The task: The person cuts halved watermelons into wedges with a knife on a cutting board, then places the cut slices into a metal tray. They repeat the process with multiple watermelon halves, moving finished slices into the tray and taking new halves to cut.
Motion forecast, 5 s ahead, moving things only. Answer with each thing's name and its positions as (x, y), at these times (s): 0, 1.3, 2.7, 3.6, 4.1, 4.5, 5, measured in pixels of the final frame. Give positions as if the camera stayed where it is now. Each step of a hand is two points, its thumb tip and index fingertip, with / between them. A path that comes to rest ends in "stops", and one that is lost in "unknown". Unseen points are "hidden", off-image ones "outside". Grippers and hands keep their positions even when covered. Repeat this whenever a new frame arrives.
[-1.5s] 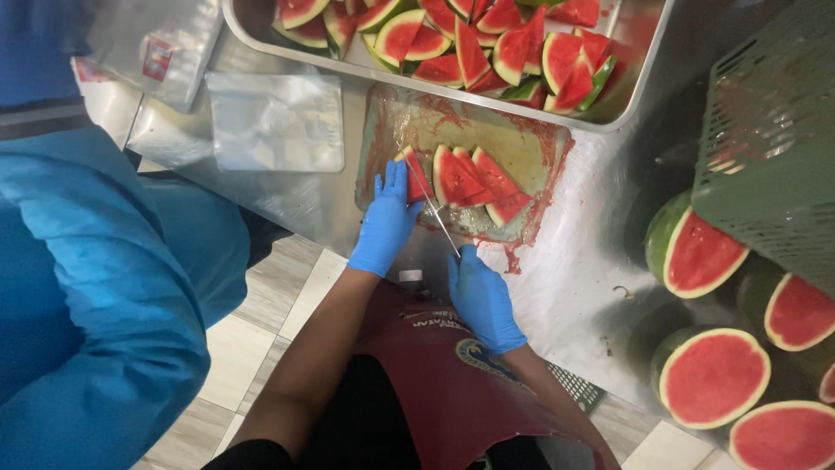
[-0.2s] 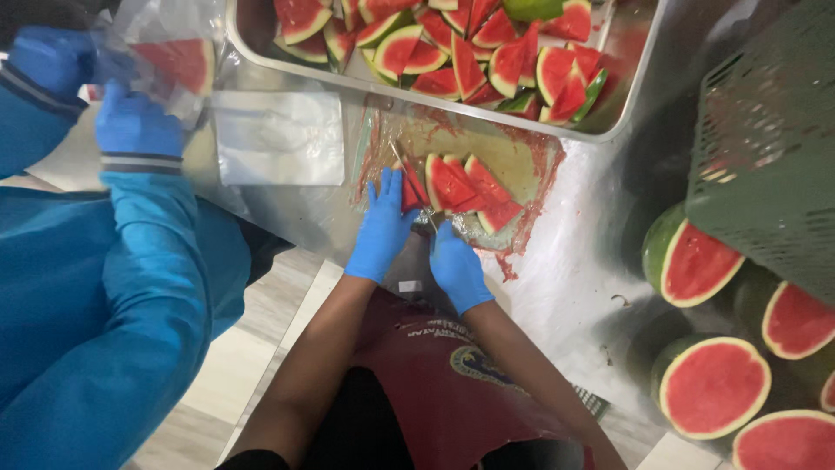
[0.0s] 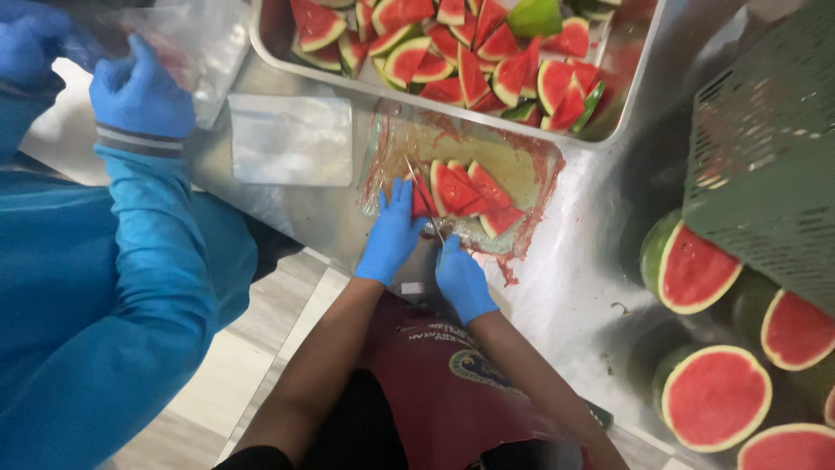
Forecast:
steel kitchen knife: (429, 213) (451, 210) (446, 210) (449, 216) (447, 217) (550, 216) (548, 210)
small bunch of watermelon slices: (419, 196) (419, 184) (430, 192) (435, 194) (427, 188) (431, 175) (399, 178)
large bunch of watermelon slices: (455, 189) (455, 189) (455, 189) (455, 189) (455, 189) (455, 189) (459, 166)
left hand: (425, 218)/(407, 177) (425, 196)/(415, 166) (437, 213)/(426, 193) (434, 217)/(421, 182) (433, 208)/(415, 171) (424, 200)/(440, 153) (396, 196)/(390, 175)
right hand: (441, 245)/(454, 234) (462, 256)/(473, 248) (461, 254)/(472, 251) (451, 242)/(464, 242) (458, 252)/(469, 250) (555, 247)/(566, 246) (463, 186)/(495, 161)

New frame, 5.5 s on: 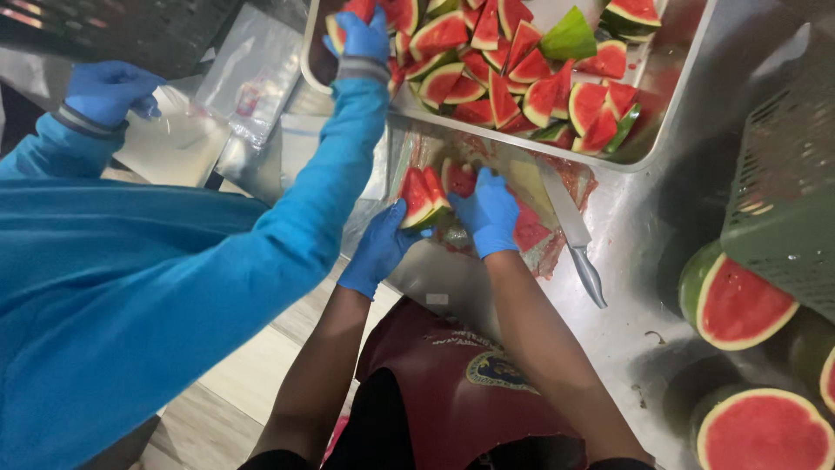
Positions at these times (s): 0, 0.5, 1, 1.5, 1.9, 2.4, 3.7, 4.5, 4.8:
small bunch of watermelon slices: (421, 198) (418, 157) (453, 44) (422, 48) (436, 68) (446, 78) (456, 76) stops
large bunch of watermelon slices: (459, 180) (448, 190) (544, 161) (529, 60) (496, 52) (520, 58) stops
pair of watermelon slices: (515, 213) (515, 213) (515, 213) (515, 213) (515, 213) (515, 213) (513, 200) (492, 44) outside
single watermelon slice: (528, 232) (528, 232) (528, 232) (528, 232) (528, 232) (528, 232) (522, 234) (503, 228) (505, 230)
left hand: (398, 202)/(421, 198) (391, 165)/(409, 152) (445, 56)/(436, 46) (400, 64)/(400, 53) (413, 84)/(409, 75) (424, 85)/(414, 71) (502, 199)/(501, 186) (466, 52)/(469, 33) outside
right hand: (451, 199)/(481, 177) (441, 207)/(454, 186) (543, 157)/(550, 136) (517, 57)/(535, 28) (488, 52)/(488, 23) (584, 98)/(590, 82) (507, 245)/(552, 228) (499, 248)/(520, 224) (491, 251)/(523, 225)

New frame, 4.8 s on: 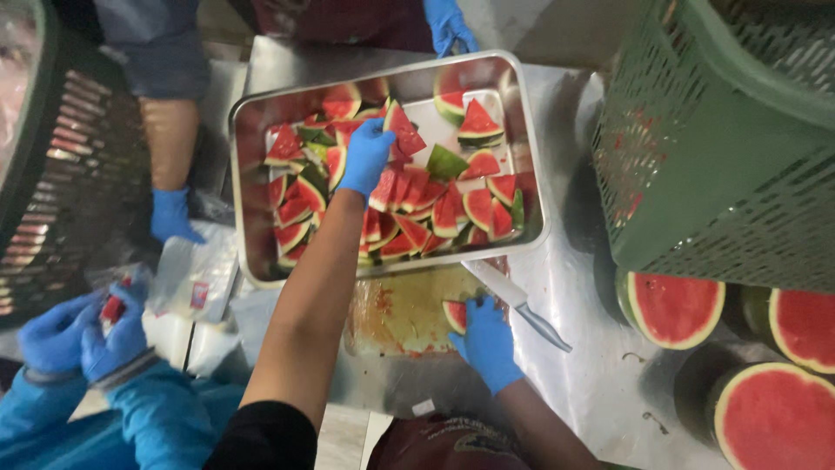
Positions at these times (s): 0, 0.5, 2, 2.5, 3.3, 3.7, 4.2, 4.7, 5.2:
steel kitchen knife: (514, 300) (514, 300) (514, 300) (516, 303) (459, 327) (492, 280) (521, 267) (539, 334) (572, 374)
plastic-wrapped cutting board: (424, 309) (424, 309) (424, 309) (424, 309) (430, 304) (423, 305) (430, 304) (455, 350) (472, 337)
pair of watermelon slices: (403, 131) (433, 133) stops
single watermelon slice: (455, 315) (455, 313) (476, 129) (477, 121) stops
left hand: (395, 126)/(391, 111) (430, 126)/(427, 127) (392, 382)/(395, 368) (413, 354)/(414, 343) (346, 302)/(320, 298) (349, 298)/(340, 299) (362, 303)/(358, 313) (383, 369)/(377, 375) (393, 335)/(375, 338)
right hand: (453, 336)/(470, 303) (453, 334)/(472, 303) (488, 145)/(471, 116) (544, 324)/(556, 304) (489, 357)/(503, 328) (490, 337)/(507, 307) (511, 326)/(518, 304) (532, 393)/(548, 365) (569, 425)/(585, 407)

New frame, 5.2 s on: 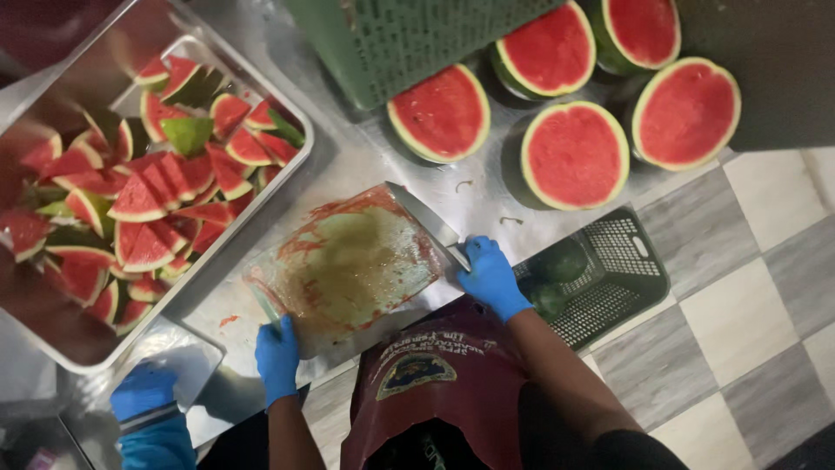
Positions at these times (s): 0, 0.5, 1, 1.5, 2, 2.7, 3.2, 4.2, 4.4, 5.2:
steel kitchen knife: (434, 231) (455, 231) (444, 224) (432, 216) (457, 236) (407, 293) (405, 291) (372, 275) (368, 274) (357, 263)
watermelon half: (437, 114) (437, 114) (408, 179) (348, 270) (347, 268) (347, 272) (347, 274) (340, 270) (339, 269) (325, 257)
left hand: (286, 315)/(278, 330) (379, 183)/(358, 167) (392, 201)/(368, 189) (351, 306)/(323, 302) (312, 285)/(295, 280) (309, 279)/(293, 273) (307, 280)/(292, 276) (298, 272)/(289, 269) (295, 270)/(283, 267) (281, 253)/(273, 243)
right hand: (457, 270)/(461, 248) (480, 145)/(490, 132) (446, 171)/(449, 139) (445, 256)/(449, 232) (489, 264)/(486, 253) (451, 309)/(459, 303) (446, 308)/(452, 299) (403, 285)/(407, 278) (401, 289)/(403, 277) (395, 278)/(394, 272)

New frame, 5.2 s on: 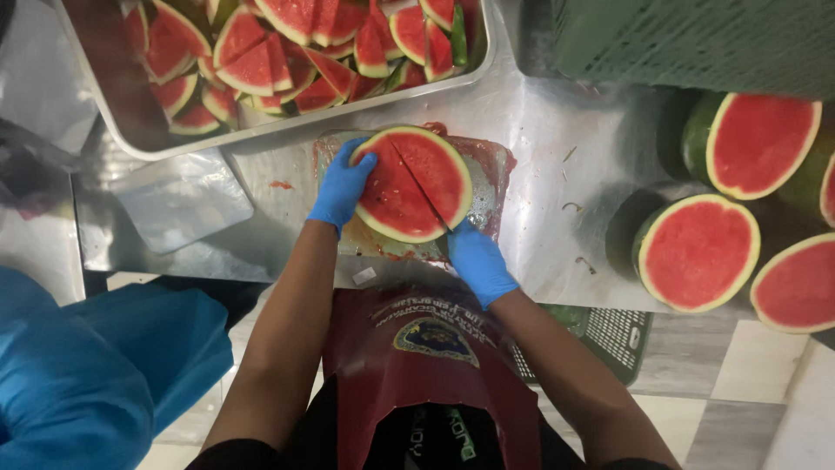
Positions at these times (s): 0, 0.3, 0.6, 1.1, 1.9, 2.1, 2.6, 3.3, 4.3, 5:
steel kitchen knife: (431, 205) (433, 188) (436, 178) (438, 210) (425, 171) (442, 212) (454, 246) (446, 249) (430, 235) (420, 225)
watermelon half: (411, 183) (411, 170) (412, 160) (409, 184) (387, 191) (384, 197) (390, 205) stops
left hand: (377, 154)/(372, 138) (380, 128)/(382, 122) (380, 122)/(381, 117) (373, 198)/(347, 177) (362, 199)/(336, 176) (357, 209)/(330, 192) (363, 204)/(325, 192) (368, 188)/(335, 166) (357, 190)/(333, 167) (352, 188)/(332, 166)
right hand: (455, 240)/(455, 234) (446, 228)/(453, 218) (437, 211)/(455, 199) (457, 251)/(469, 245) (437, 215)/(448, 195) (451, 238)/(455, 228) (478, 289)/(484, 279) (475, 292)/(483, 281) (440, 262)/(448, 257) (420, 249)/(416, 230)

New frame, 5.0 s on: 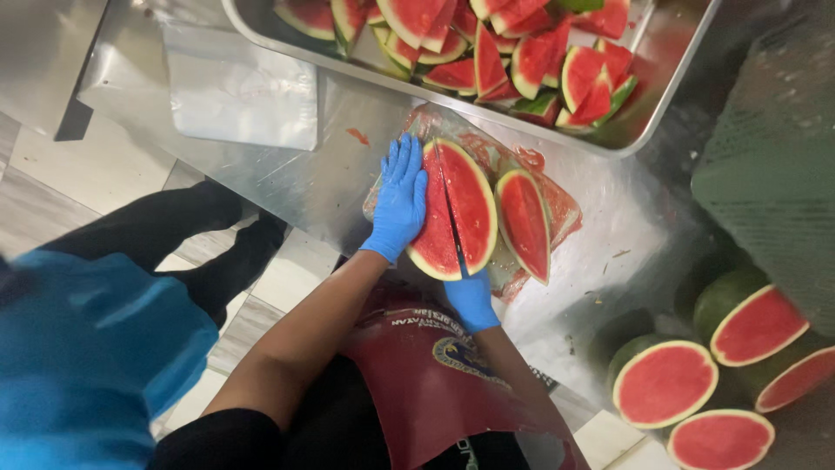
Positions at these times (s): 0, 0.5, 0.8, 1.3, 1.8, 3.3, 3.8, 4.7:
steel kitchen knife: (457, 238) (459, 208) (458, 187) (460, 233) (496, 291) (472, 170) hidden hidden
watermelon half: (450, 209) (447, 193) (443, 167) (418, 182) (404, 173) (366, 145) (363, 158) (363, 158)
long watermelon wedge: hidden hidden hidden (473, 174) (473, 174) (473, 174) (482, 178) (463, 200)
left hand: (422, 175)/(414, 142) (446, 269)/(441, 196) (456, 235)/(461, 165) (433, 246)/(450, 191) (392, 235)/(404, 186) (382, 135)/(348, 97) (474, 210)/(458, 139) (438, 224)/(456, 179)
right hand: (445, 259)/(450, 240) (457, 259)/(462, 259) (458, 216)/(461, 208) (469, 270)/(476, 258) (500, 328)/(508, 322) (466, 220)/(485, 203) (511, 272)/(524, 272) (512, 316)/(520, 308)

